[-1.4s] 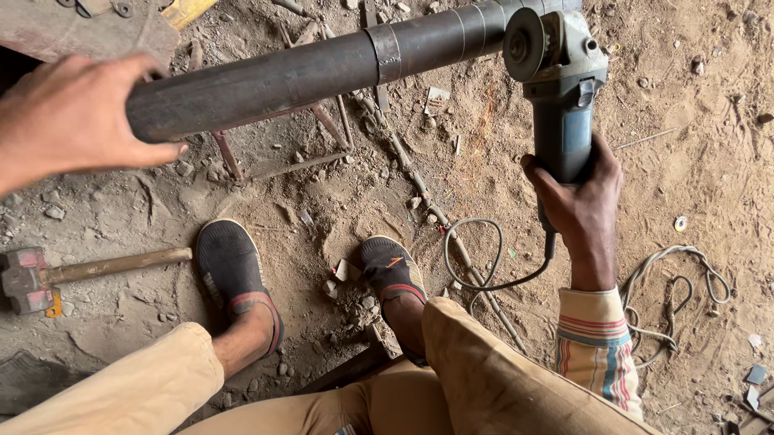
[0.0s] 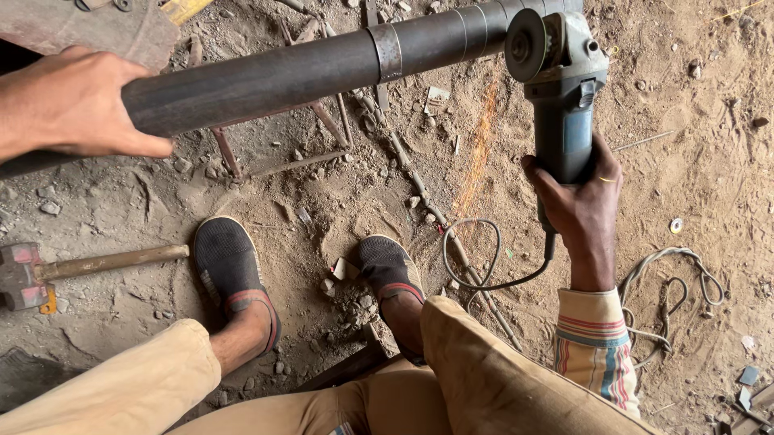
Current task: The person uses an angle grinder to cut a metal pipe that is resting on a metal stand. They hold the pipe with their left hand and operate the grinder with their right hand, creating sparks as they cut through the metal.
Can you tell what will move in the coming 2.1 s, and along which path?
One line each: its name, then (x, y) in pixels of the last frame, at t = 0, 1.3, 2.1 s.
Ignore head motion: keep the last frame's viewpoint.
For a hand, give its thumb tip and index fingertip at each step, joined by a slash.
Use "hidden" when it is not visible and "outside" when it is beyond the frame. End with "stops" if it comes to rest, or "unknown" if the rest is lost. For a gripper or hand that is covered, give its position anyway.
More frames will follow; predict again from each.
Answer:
angle grinder: (561, 118) (557, 126) (564, 183)
left hand: (158, 151)/(148, 95) (161, 151)/(142, 90) (152, 158)/(142, 118)
right hand: (527, 162)/(556, 143) (524, 166)/(551, 152) (513, 225)/(528, 194)

